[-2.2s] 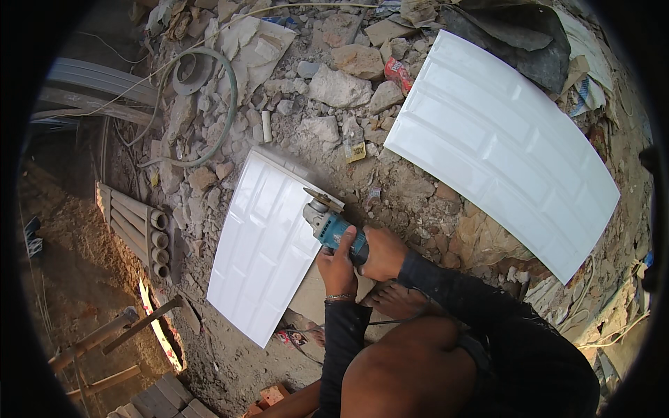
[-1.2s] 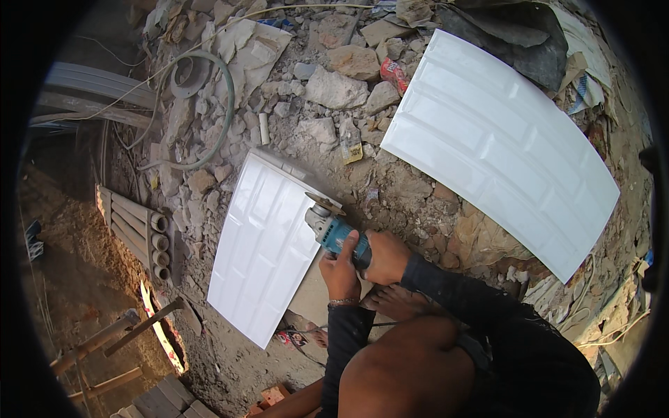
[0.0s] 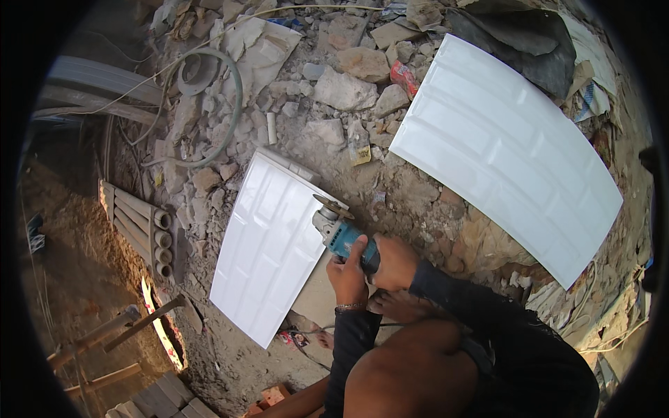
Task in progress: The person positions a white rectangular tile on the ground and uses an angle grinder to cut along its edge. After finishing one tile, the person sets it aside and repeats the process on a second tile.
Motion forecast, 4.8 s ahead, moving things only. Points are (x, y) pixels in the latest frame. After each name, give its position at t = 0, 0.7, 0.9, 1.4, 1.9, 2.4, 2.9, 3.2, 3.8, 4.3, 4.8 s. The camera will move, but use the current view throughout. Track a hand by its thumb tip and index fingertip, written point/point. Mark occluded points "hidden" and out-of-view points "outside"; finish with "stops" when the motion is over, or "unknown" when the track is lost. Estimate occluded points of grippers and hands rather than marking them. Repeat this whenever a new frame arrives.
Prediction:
teal angle grinder: (343, 237) (290, 218) (281, 204) (256, 178) stops
left hand: (361, 238)/(358, 240) (307, 220)/(308, 223) (294, 203)/(295, 205) (265, 176)/(269, 178) stops
right hand: (376, 274)/(381, 251) (332, 258)/(336, 228) (318, 239)/(322, 212) (283, 208)/(289, 185) (279, 209)/(289, 186) (279, 209)/(290, 188) (281, 207)/(289, 189) (280, 207)/(289, 189) stops

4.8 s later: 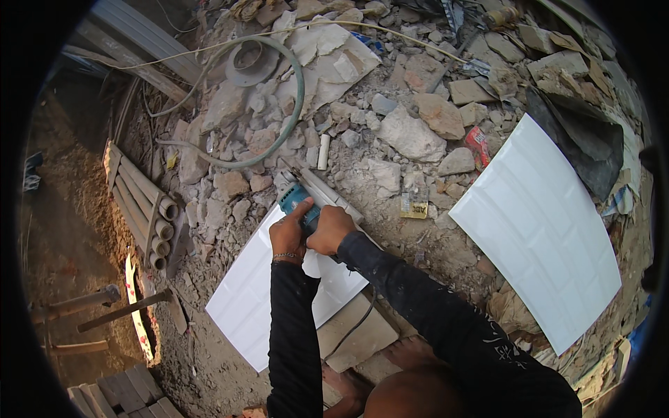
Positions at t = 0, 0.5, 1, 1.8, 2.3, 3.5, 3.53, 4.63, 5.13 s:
teal angle grinder: (295, 200) (296, 201) (299, 203) (305, 209) (308, 213) (315, 221) (315, 221) (319, 225) (322, 227)
left hand: (307, 200)/(306, 204) (310, 203)/(307, 210) (311, 205)/(309, 213) (318, 212)/(314, 218) (321, 215)/(317, 222) (328, 223)/(326, 228) (328, 223)/(325, 228) (333, 228)/(328, 234) (335, 231)/(331, 236)
right hand: (313, 242)/(325, 226) (315, 244)/(326, 228) (317, 246)/(328, 231) (324, 253)/(335, 236) (324, 257)/(339, 238) unknown

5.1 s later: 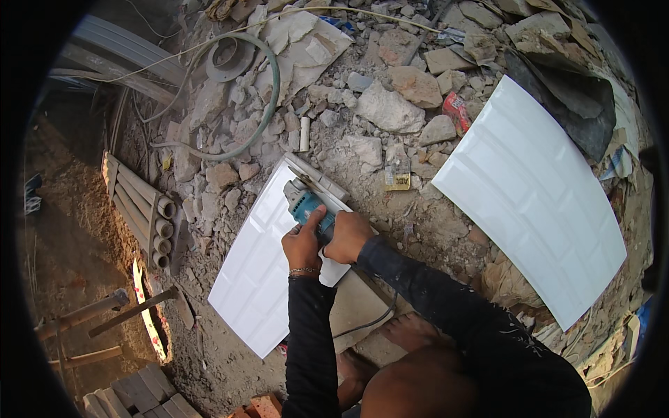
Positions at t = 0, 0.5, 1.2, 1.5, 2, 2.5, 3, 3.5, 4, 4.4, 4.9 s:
teal angle grinder: (308, 208) (311, 210) (315, 215) (316, 215) (319, 217) (321, 219) (324, 222) (326, 224) stops
left hand: (321, 210)/(319, 216) (324, 212)/(322, 219) (328, 216)/(326, 223) (330, 217)/(327, 224) (334, 220)/(329, 226) (335, 221)/(332, 228) (338, 224)/(334, 231) (339, 227)/(336, 233) stops

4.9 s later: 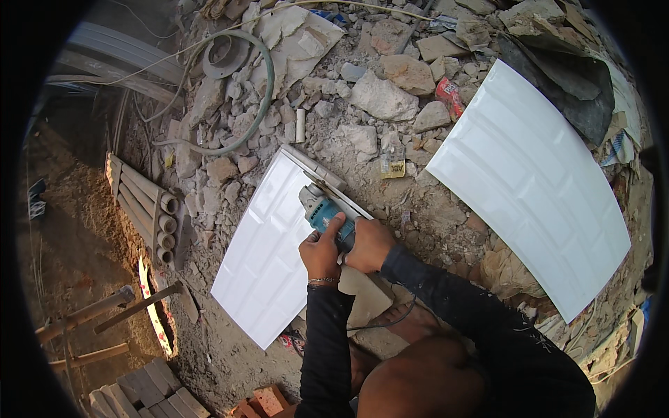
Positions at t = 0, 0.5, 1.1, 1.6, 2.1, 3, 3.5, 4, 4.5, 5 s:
teal angle grinder: (326, 215) (328, 216) (330, 219) (333, 221) (335, 223) (341, 226) (344, 229) (318, 232) (311, 256) (291, 283)
left hand: (338, 217)/(336, 224) (340, 219)/(337, 225) (344, 222)/(339, 228) (347, 223)/(343, 231) (349, 225)/(346, 232) (354, 228)/(351, 236) (357, 231)/(351, 236) (335, 236)/(335, 238) (331, 256)/(331, 251) (301, 282)/(305, 273)
right hand: (349, 257)/(361, 236) (348, 259)/(362, 238) (354, 260)/(365, 241) (357, 263)/(368, 240) (360, 263)/(371, 242) (366, 267)/(375, 246) (370, 268)/(379, 247) (355, 276)/(360, 247) (358, 292)/(358, 260) (358, 200)/(358, 190)

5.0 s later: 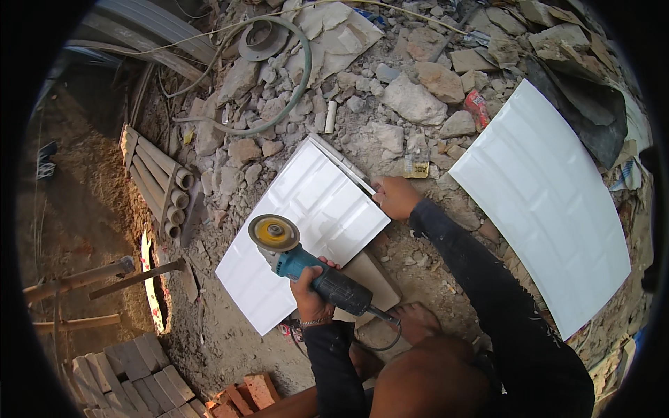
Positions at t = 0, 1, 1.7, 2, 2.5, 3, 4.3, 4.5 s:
teal angle grinder: (303, 269) (283, 281) (261, 304) (246, 319) (217, 358) (167, 384) (172, 330) (173, 332)
white brick-pattern tile: (304, 228) (304, 228) (290, 244) (291, 251) (293, 248) (236, 246) (302, 224) (298, 231)
thin white tile offcut strip: (346, 169) (332, 170) (281, 241) stops
left hand: (314, 269)/(319, 261) (295, 281)/(296, 274) (269, 302)/(271, 292) (255, 317)/(255, 309) (221, 357)/(224, 346) (168, 385)/(171, 372) (176, 332)/(182, 321) (181, 337)/(185, 319)
right hand: (378, 197)/(378, 187) (386, 195)/(395, 185) (377, 203)/(383, 201) (374, 205)/(380, 201) (353, 197)/(361, 189) (236, 169)/(268, 150) (363, 184)/(362, 172) (367, 189)/(362, 179)

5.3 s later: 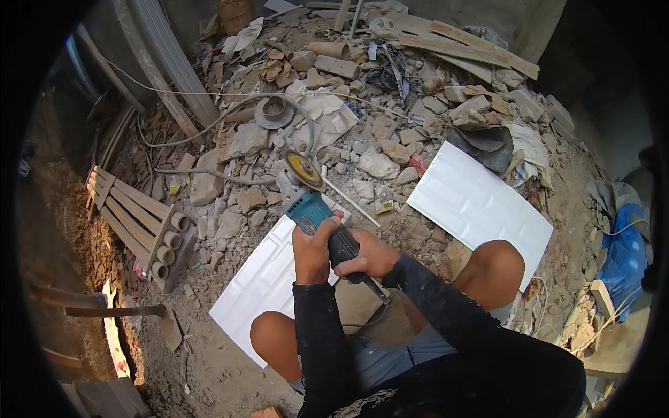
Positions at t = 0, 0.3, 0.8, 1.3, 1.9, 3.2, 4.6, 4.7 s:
teal angle grinder: (316, 216) (325, 219) (328, 214) (284, 214) (200, 363) (197, 309) (202, 287) (202, 287)
white brick-pattern tile: (272, 282) (272, 282) (272, 282) (272, 282) (272, 282) (298, 266) (290, 277) (291, 277)
left hand: (334, 220)/(326, 215) (343, 230)/(314, 224) (355, 215)/(329, 211) (325, 218)/(304, 231) (218, 350)/(217, 361) (215, 309)/(207, 317) (225, 329)/(237, 335) (223, 329)/(234, 332)
right hand: (335, 271)/(334, 258) (336, 269)/(339, 249) (351, 251)/(348, 236) (318, 239)/(315, 225) (275, 365)/(239, 335) (360, 222)/(368, 215) (339, 227)/(359, 225) (341, 225)/(361, 225)

